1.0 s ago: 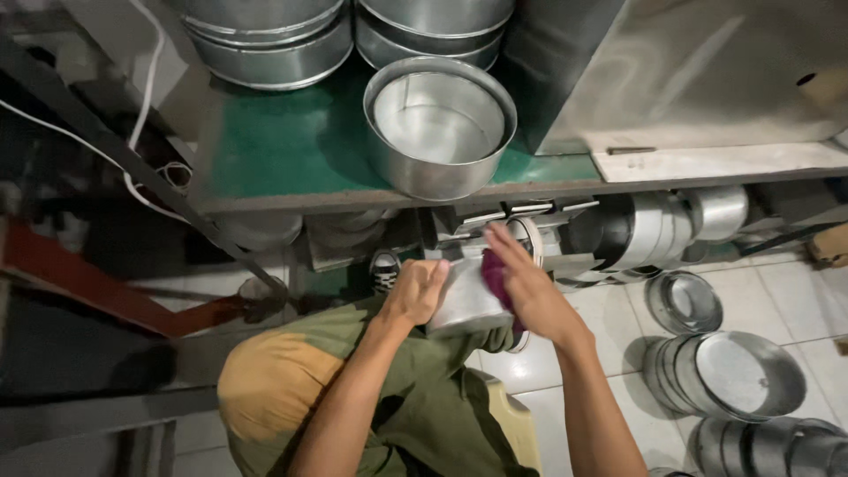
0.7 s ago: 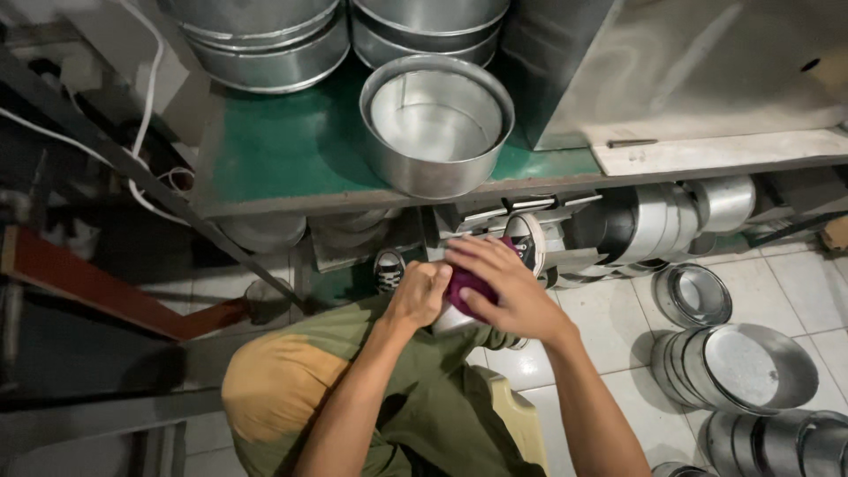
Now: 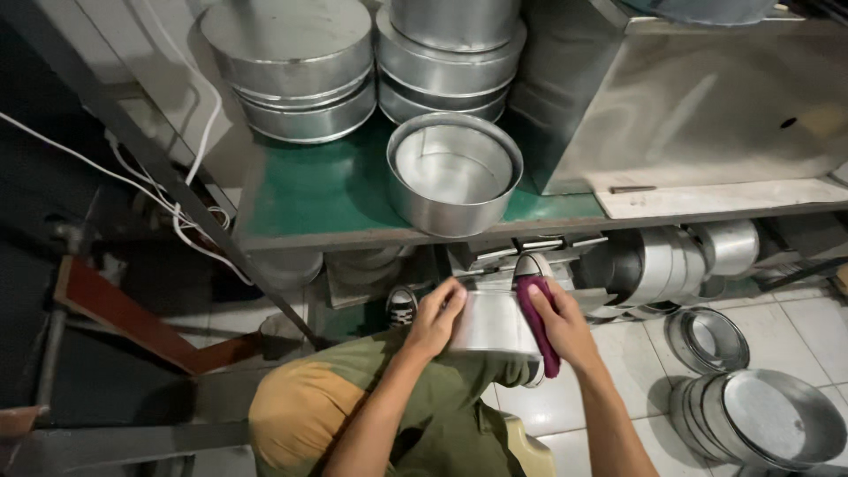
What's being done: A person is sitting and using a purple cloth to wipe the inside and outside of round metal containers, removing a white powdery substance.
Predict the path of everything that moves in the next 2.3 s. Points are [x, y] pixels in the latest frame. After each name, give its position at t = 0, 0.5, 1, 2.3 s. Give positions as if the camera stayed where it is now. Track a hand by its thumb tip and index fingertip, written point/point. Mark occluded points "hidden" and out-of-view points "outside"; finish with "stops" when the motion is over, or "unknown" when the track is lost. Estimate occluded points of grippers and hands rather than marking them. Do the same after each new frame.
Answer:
purple cloth: [537, 322] [506, 305] [487, 327] [484, 314]
left hand: [464, 299]/[469, 302] [466, 295]/[466, 312] [465, 296]/[461, 323] [464, 300]/[454, 335]
right hand: [526, 291]/[525, 296] [506, 279]/[493, 258] [484, 313]/[475, 279] [481, 319]/[473, 283]

